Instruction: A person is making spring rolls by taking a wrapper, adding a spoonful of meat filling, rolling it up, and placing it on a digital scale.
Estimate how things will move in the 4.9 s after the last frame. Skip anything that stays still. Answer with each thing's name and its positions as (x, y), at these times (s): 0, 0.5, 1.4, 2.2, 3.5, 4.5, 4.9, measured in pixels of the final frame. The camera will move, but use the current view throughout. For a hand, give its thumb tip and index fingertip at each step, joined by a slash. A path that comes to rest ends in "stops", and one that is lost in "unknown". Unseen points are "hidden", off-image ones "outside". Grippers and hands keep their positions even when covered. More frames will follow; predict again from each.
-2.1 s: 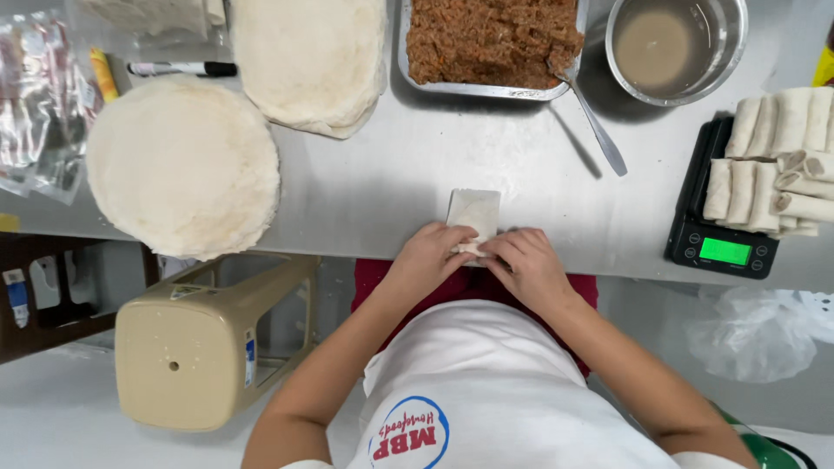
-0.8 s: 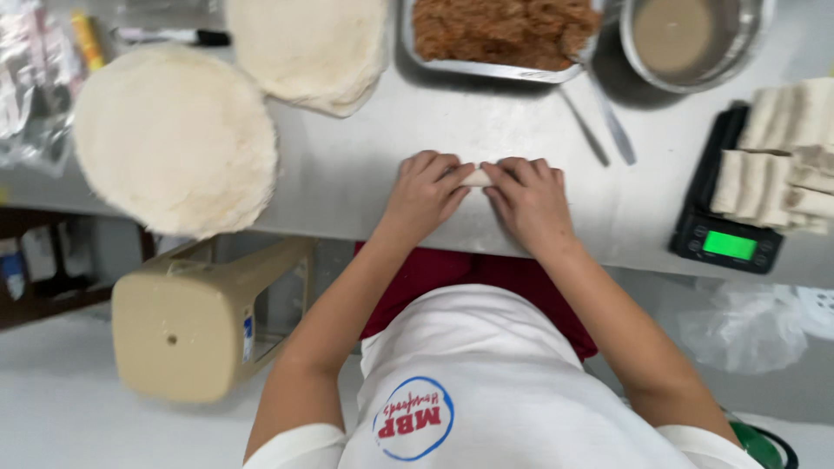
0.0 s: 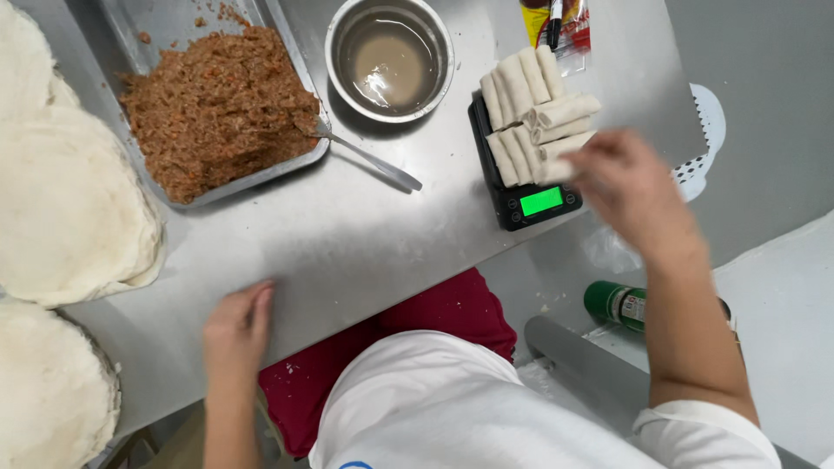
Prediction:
metal fork: (365, 156) (365, 156) (365, 156) (365, 156) (348, 147) (331, 185) (352, 281)
thin stack of round wrappers: (72, 208) (88, 231) (292, 298) (303, 308) (23, 406) stops
spring roll wrapper: hidden hidden hidden hidden (118, 367) (300, 269) (301, 256)
left hand: (273, 303)/(273, 297) (140, 264)/(118, 261) (321, 308)/(326, 299) (293, 301)/(278, 295) (198, 373)/(206, 351) (292, 316)/(276, 307) (333, 341)/(321, 339)
right hand: (564, 190)/(556, 167) (589, 168)/(581, 167) (345, 305)/(340, 261) (321, 294)/(327, 267) (373, 177)/(370, 157) (395, 194)/(353, 197) (398, 291)/(374, 288)

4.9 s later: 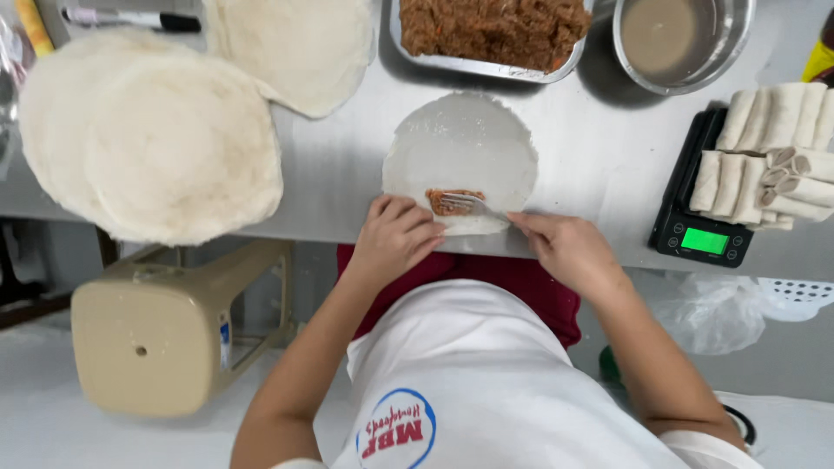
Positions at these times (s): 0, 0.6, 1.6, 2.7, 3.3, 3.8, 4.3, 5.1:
metal fork: (493, 211) (563, 110) (593, 95) stops
spring roll wrapper: (460, 163) (464, 184) (464, 167) (462, 166) (460, 195) (463, 188) (460, 182) (463, 181)
left hand: (443, 254)/(433, 247) (447, 240)/(439, 236) (398, 215)/(404, 201) (455, 214)/(469, 208) (460, 240)/(472, 233) (479, 237)/(474, 218) (455, 219)/(448, 208) (463, 208)/(458, 203)
right hand: (537, 243)/(513, 228) (609, 157)/(577, 134) (429, 211)/(424, 204) (627, 94)/(646, 62) (526, 229)/(512, 167) (479, 233)/(491, 194) (482, 219)/(477, 209) (472, 211)/(469, 200)

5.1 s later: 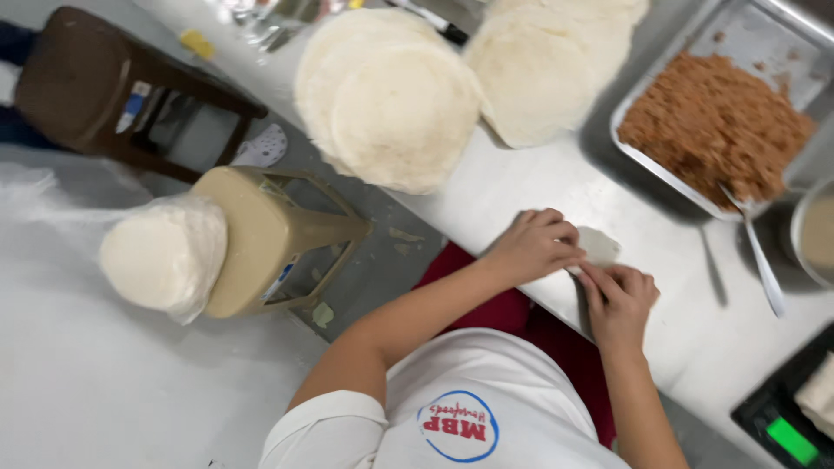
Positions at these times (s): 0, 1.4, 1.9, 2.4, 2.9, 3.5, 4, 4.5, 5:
thin stack of round wrappers: (401, 117) (401, 117) (401, 117) (401, 117) (401, 117) (392, 116) (597, 267) (590, 266) (585, 267)
spring roll wrapper: (590, 251) (805, 398) outside hidden hidden hidden hidden hidden hidden
left hand: (582, 272)/(577, 266) (577, 314)/(580, 307) (431, 263)/(435, 259) (301, 336)/(292, 353) (281, 292)/(273, 279) (391, 167)/(388, 180) (566, 326)/(561, 316) (617, 334)/(603, 327) (542, 308)/(551, 288)
right hand: (581, 280)/(584, 270) (791, 423)/(814, 410) outside (777, 371)/(769, 356) (621, 335)/(613, 325) (615, 323)/(605, 311) (630, 328)/(634, 314) (628, 343)/(624, 348) (622, 326)/(643, 300)

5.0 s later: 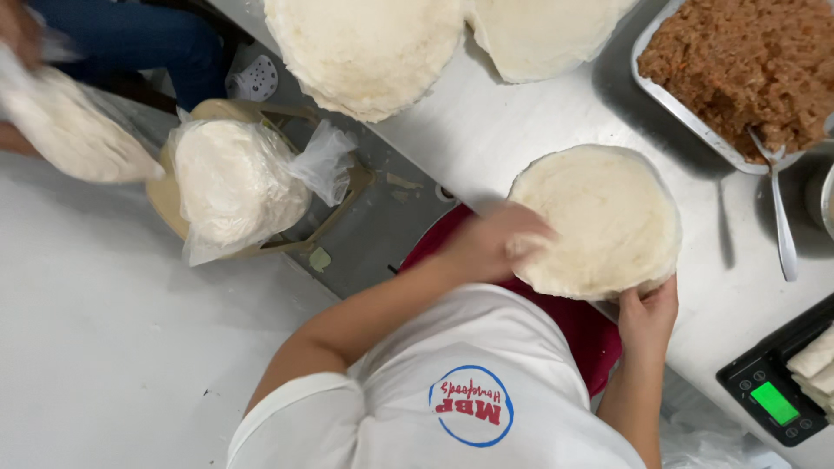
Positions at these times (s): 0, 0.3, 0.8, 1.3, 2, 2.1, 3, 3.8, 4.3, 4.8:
plastic bag of wrappers: (238, 182) (235, 180) (232, 178) (234, 183) (248, 195) (245, 189) (241, 201) (231, 197) (243, 199) (243, 208)
left hand: (542, 262)/(554, 241) (279, 182)/(214, 169) (263, 214)/(241, 183) (620, 273)/(647, 259) (268, 173)/(217, 176) (265, 172)/(215, 172) (255, 151)/(219, 135) (274, 182)/(237, 156) (238, 161)/(209, 147) (233, 147)/(235, 162)
right hand: (626, 285)/(653, 260) (627, 285)/(651, 261) (627, 284)/(648, 260) (630, 280)/(647, 265) (613, 282)/(626, 268) (614, 283)/(625, 269) (615, 285)/(616, 278) stops

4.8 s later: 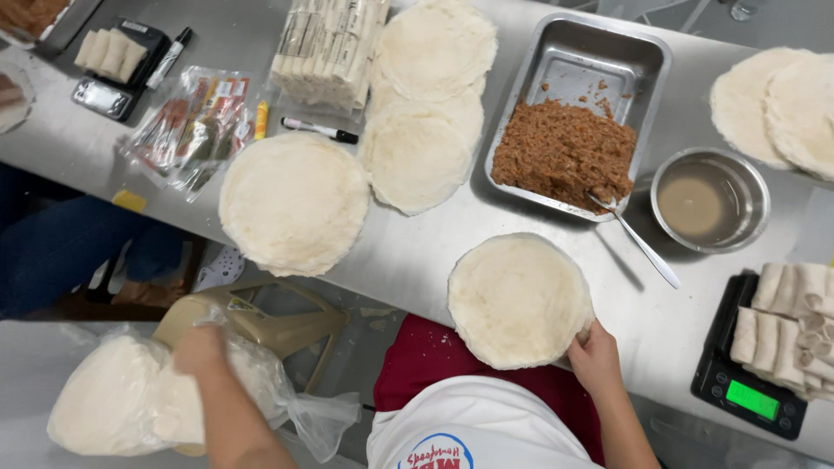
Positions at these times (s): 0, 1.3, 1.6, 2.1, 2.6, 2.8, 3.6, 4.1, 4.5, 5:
thin stack of round wrappers: (520, 300) (524, 301) (519, 297) (507, 291) (504, 301) (506, 306) (445, 304) (297, 204) stops
spring roll wrapper: hidden hidden hidden hidden hidden hidden (553, 336) (522, 280) stops
plastic bag of wrappers: (219, 388) (234, 371) (228, 367) (224, 383) stops
left hand: (203, 334)/(207, 347) (156, 337)/(167, 351) (196, 351)/(162, 354) (550, 351)/(541, 293) (520, 300)/(512, 289) (526, 321)/(532, 295) (415, 280)/(423, 279) (271, 201)/(248, 177) (548, 343)/(543, 345) (556, 359)/(555, 315)
right hand: (567, 341)/(566, 333) (564, 340)/(567, 329) (565, 334)/(566, 331) (552, 323)/(560, 306) (562, 316)/(564, 304) (548, 320)/(560, 301) (587, 324)/(588, 321) (598, 326)/(585, 310) (557, 357)/(563, 328) (545, 339)/(557, 321)

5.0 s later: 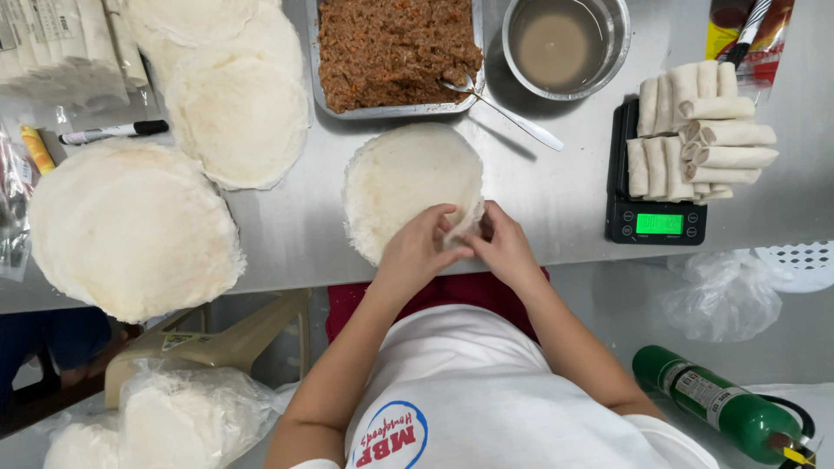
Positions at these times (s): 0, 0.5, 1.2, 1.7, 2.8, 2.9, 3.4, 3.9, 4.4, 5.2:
metal fork: (508, 115) (508, 115) (508, 115) (508, 115) (451, 144) (450, 182) (433, 232) (457, 80) (481, 109) (481, 109)
spring roll wrapper: (413, 195) (428, 210) (443, 228) (419, 193) (388, 204) (384, 209) (388, 203) (396, 180) (386, 178) (405, 176)
left hand: (471, 263)/(457, 219) (431, 237)/(439, 222) (391, 197)/(396, 193) (175, 237)/(153, 227) (403, 277)/(396, 266) (393, 291)/(385, 281) (401, 280)/(394, 277) (377, 195)/(375, 187) (402, 229)/(398, 221) (396, 220)/(407, 204)
right hand: (463, 243)/(470, 219) (466, 223)/(474, 197) (472, 193)/(467, 191) (520, 139)/(518, 128) (527, 167)/(475, 149) (521, 208)/(473, 198) (487, 246)/(460, 237) (472, 149)/(461, 132) (412, 228)/(403, 218) (433, 221)/(421, 192)

